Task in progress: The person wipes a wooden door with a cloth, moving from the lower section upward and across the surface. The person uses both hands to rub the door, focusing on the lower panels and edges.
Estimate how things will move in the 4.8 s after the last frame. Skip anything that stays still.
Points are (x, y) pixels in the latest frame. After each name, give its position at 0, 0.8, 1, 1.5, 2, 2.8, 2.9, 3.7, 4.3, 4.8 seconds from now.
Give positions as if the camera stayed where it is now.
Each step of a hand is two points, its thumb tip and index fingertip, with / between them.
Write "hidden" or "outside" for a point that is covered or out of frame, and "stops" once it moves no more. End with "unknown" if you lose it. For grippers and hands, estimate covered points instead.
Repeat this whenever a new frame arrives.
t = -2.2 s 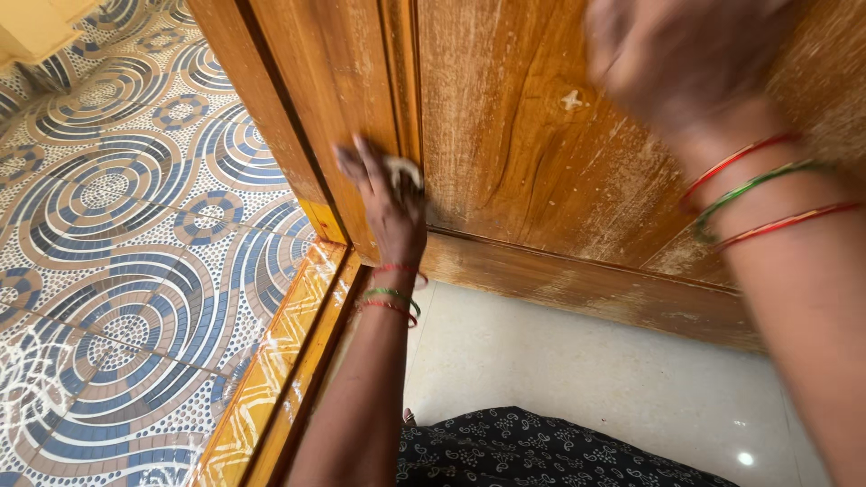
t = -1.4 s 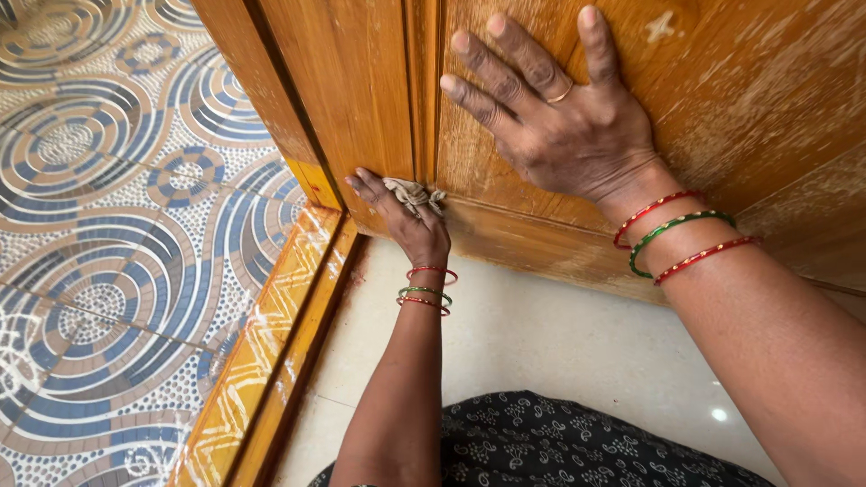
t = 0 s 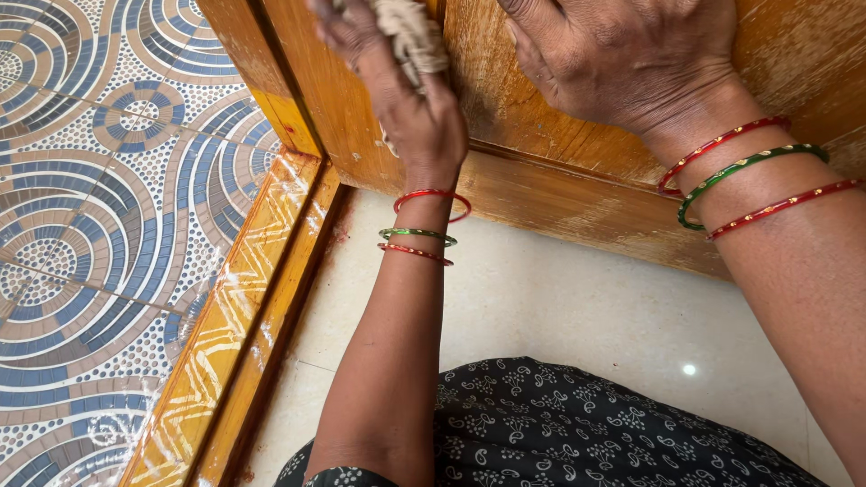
beige cleaning cloth: (413, 41) (413, 151) (425, 132) (485, 159) (454, 174) (414, 134) (417, 132) (411, 51) (634, 196) (838, 55)
left hand: (409, 57)/(344, 19) (395, 149)/(372, 148) (431, 131)/(374, 119) (497, 161)/(439, 140) (452, 165)/(412, 177) (415, 123)/(373, 125) (418, 128)/(380, 129) (396, 77)/(414, 37) (494, 125)/(449, 55) (522, 155)/(474, 74)
right hand: (547, 7)/outside (527, 6)/outside (530, 1)/outside (525, 11)/outside (524, 1)/outside (518, 18)/outside (510, 16)/outside (457, 153)/(403, 70) (648, 222)/(614, 211) (789, 106)/outside

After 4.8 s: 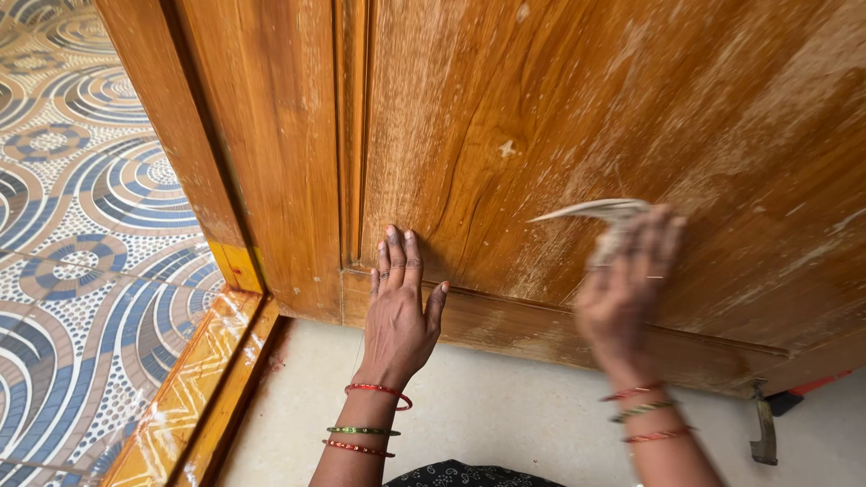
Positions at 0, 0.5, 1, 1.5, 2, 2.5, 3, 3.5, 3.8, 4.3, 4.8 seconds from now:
beige cleaning cloth: (616, 223) (514, 279) (529, 280) (668, 280) (578, 268) (648, 274) (587, 286) (590, 263) (528, 297) (584, 278) (601, 280)
left hand: (444, 283)/(407, 230) (470, 296)/(464, 242) (492, 313)/(487, 260) (450, 299)/(419, 238) (451, 307)/(429, 245) (459, 307)/(434, 246) (461, 306)/(432, 248) stops
right hand: (605, 250)/(632, 213) (494, 291)/(475, 270) (530, 294)/(530, 271) (653, 280)/(712, 268) (577, 292)/(582, 269) (608, 305)/(642, 286) (614, 302)/(586, 280) (561, 293)/(594, 269) (540, 306)/(527, 282) (566, 296)/(572, 273) (593, 291)/(602, 268)

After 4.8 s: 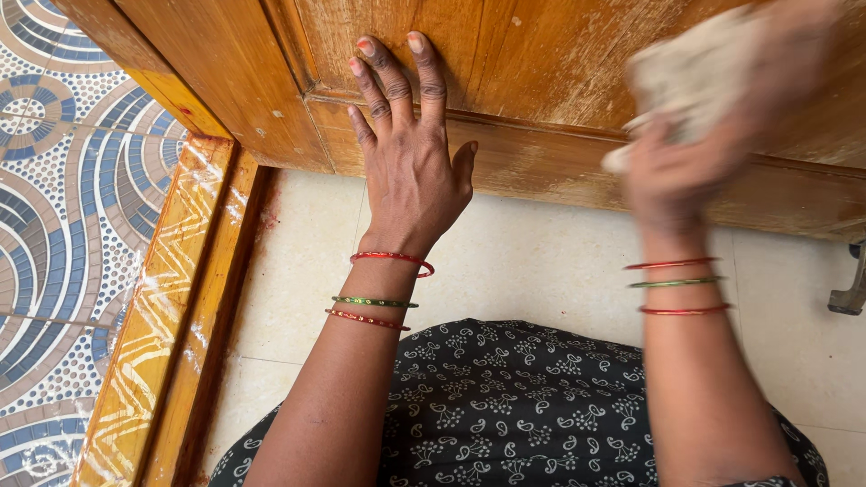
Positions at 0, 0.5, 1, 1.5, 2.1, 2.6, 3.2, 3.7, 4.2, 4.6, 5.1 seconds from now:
beige cleaning cloth: (693, 81) (589, 112) (601, 160) (604, 163) (366, 152) (518, 196) (312, 132) (502, 188) (716, 252) outside outside
left hand: (471, 142)/(413, 40) (466, 147)/(411, 43) (455, 154)/(414, 48) (367, 206)/(297, 114) (271, 140)/(189, 69) (250, 151)/(156, 84) (234, 116)/(129, 67) (338, 147)/(268, 82) (390, 279)/(347, 216) (376, 314)/(333, 240) (405, 336)/(395, 317)
right hand: (673, 102)/(703, 56) (537, 136)/(542, 100) (537, 187)/(567, 141) (526, 189)/(578, 135) (329, 186)/(296, 145) (492, 231)/(451, 210) (292, 192)/(257, 164) (471, 225)/(436, 206) (648, 277)/(609, 250) outside outside

